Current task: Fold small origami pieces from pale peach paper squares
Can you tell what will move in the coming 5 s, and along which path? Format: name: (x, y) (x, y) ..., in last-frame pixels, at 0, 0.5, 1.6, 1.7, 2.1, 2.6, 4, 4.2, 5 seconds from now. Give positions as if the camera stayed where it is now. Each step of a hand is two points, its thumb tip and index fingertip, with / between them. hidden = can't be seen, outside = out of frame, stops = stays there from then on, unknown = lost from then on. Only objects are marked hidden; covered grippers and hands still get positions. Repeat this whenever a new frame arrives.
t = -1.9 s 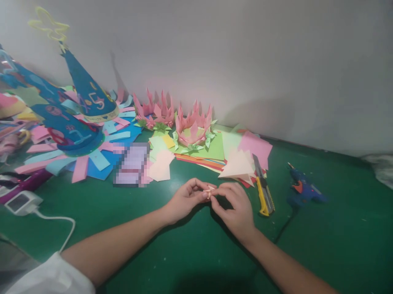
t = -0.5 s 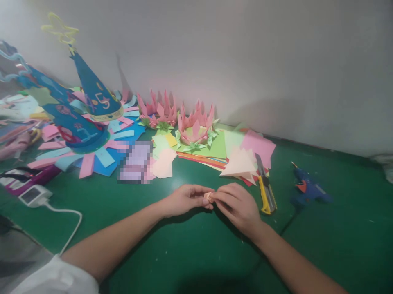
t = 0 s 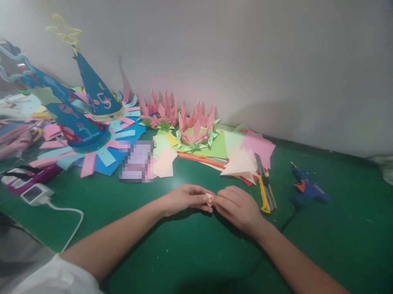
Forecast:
small folded peach origami piece: (209, 199) (211, 195) (209, 189) (209, 192) (210, 196) (207, 200) (216, 199) (215, 200) (212, 194)
left hand: (213, 199)/(217, 199) (211, 199)/(219, 192) (213, 191)/(214, 188) (213, 192)/(215, 190) (214, 194)/(217, 200) (213, 192)/(214, 203) (213, 202)/(223, 191) (212, 202)/(222, 192) (215, 200)/(213, 188)
right hand: (216, 203)/(211, 202) (215, 195)/(219, 203) (219, 190)/(216, 191) (219, 193)/(214, 192) (218, 195)/(212, 195) (217, 201)/(212, 199) (211, 196)/(212, 198) (211, 198)/(214, 200) (217, 196)/(220, 204)

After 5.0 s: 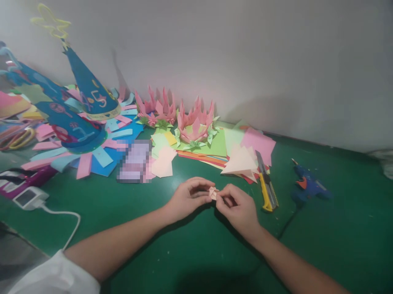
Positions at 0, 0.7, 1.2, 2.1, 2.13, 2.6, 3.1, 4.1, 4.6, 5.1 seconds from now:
left hand: (216, 200)/(214, 187) (212, 199)/(213, 194) (215, 198)/(215, 189) (212, 194)/(207, 188) (212, 195)/(206, 189) (214, 198)/(207, 191) (215, 199)/(210, 192) (217, 202)/(214, 191) (214, 204)/(217, 195) (212, 199)/(215, 193)
right hand: (218, 195)/(221, 203) (212, 191)/(219, 201) (222, 192)/(218, 189) (216, 194)/(213, 191) (216, 194)/(213, 191) (217, 193)/(214, 194) (216, 193)/(215, 197) (216, 199)/(213, 200) (217, 196)/(215, 198) (217, 194)/(215, 195)

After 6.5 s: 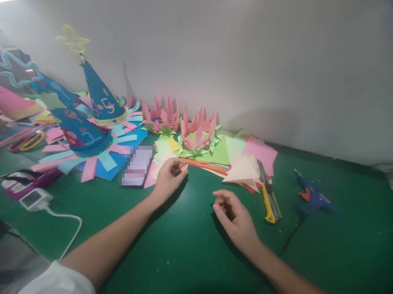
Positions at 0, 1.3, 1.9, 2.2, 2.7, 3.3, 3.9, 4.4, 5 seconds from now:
small folded peach origami piece: (184, 167) hidden (177, 158) stops
pale peach paper square: (242, 169) (243, 168) (202, 186) (205, 189) (201, 201) (205, 207) (204, 202) (206, 196) (206, 212)
left hand: (187, 170)/(184, 164) (176, 167)/(182, 161) (203, 184)/(206, 179) (200, 197)/(206, 187) (202, 187)/(203, 190) (205, 188)/(207, 195) (204, 186)/(207, 194) (204, 187)/(209, 190) (217, 211)/(222, 217)
right hand: (217, 203)/(214, 195) (241, 186)/(233, 171) (212, 221)/(196, 223) (215, 211)/(202, 209) (216, 214)/(203, 213) (219, 211)/(204, 209) (217, 211)/(207, 209) (219, 206)/(212, 205) (214, 207)/(217, 210)

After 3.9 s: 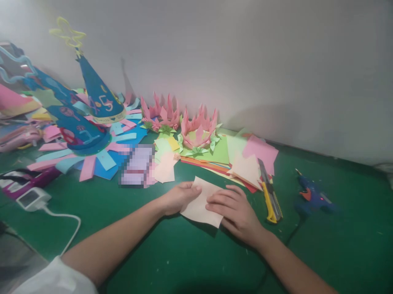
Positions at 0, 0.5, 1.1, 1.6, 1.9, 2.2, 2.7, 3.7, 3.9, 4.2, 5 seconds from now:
pale peach paper square: (204, 203) (207, 197) (207, 213) (206, 216) (210, 212) (209, 216) (210, 217) (215, 197) (215, 198) (215, 199) (212, 204)
left hand: (204, 186)/(207, 194) (205, 187)/(209, 190) (218, 211)/(222, 216) (208, 229)/(225, 220) (216, 214)/(220, 213) (219, 210)/(219, 219) (219, 211)/(220, 221) (208, 191)/(217, 193) (209, 190)/(217, 194) (213, 195)/(212, 201) (216, 206)/(211, 198)
right hand: (217, 211)/(207, 208) (219, 206)/(213, 204) (215, 206)/(217, 210) (210, 209)/(217, 206) (213, 204)/(215, 203) (214, 204)/(217, 208) (217, 203)/(216, 209) (214, 199)/(210, 200) (215, 199)/(216, 208) (214, 200)/(210, 198) (215, 199)/(217, 208)

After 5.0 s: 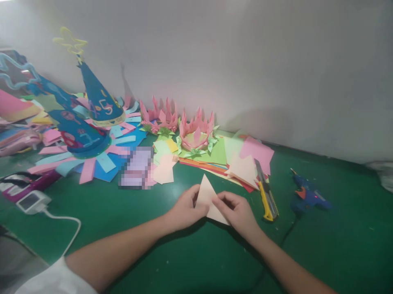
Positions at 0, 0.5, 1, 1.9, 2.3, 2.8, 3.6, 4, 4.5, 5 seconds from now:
pale peach paper square: (209, 203) (206, 211) (204, 211) (205, 209) (206, 213) (199, 201) (206, 193) (215, 192) (212, 194) (209, 192)
left hand: (214, 205)/(209, 198) (214, 197)/(206, 199) (213, 195)/(207, 198) (204, 185)/(204, 189) (189, 170)/(191, 174) (201, 183)/(194, 187) (198, 181)/(189, 181) (204, 187)/(196, 189) (203, 190)/(206, 188) (207, 195)/(205, 187)
right hand: (213, 199)/(215, 207) (209, 204)/(217, 216) (208, 205)/(218, 215) (209, 203)/(216, 214) (209, 206)/(217, 216) (212, 203)/(217, 218) (215, 201)/(216, 187) (223, 192)/(224, 189) (221, 195)/(222, 181) (217, 199)/(215, 191)

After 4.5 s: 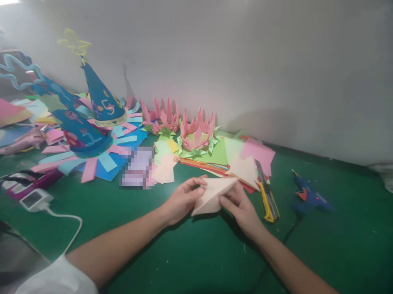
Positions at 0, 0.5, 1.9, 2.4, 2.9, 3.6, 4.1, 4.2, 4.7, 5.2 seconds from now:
pale peach paper square: (212, 194) (210, 192) (209, 202) (208, 210) (208, 212) (212, 217) (209, 210) (209, 209) (209, 207) (207, 202)
left hand: (204, 190)/(207, 188) (207, 196)/(205, 187) (209, 201)/(210, 201) (209, 204)/(209, 205) (208, 206)/(209, 207) (209, 206)/(209, 206) (209, 198)/(208, 196) (209, 198)/(208, 195) (213, 200)/(208, 194) (209, 192)/(205, 191)
right hand: (221, 195)/(223, 182) (217, 199)/(216, 191) (214, 200)/(212, 199) (215, 203)/(213, 203) (214, 203)/(214, 207) (213, 203)/(212, 206) (215, 201)/(211, 197) (213, 203)/(211, 195) (213, 200)/(216, 199) (213, 199)/(216, 199)

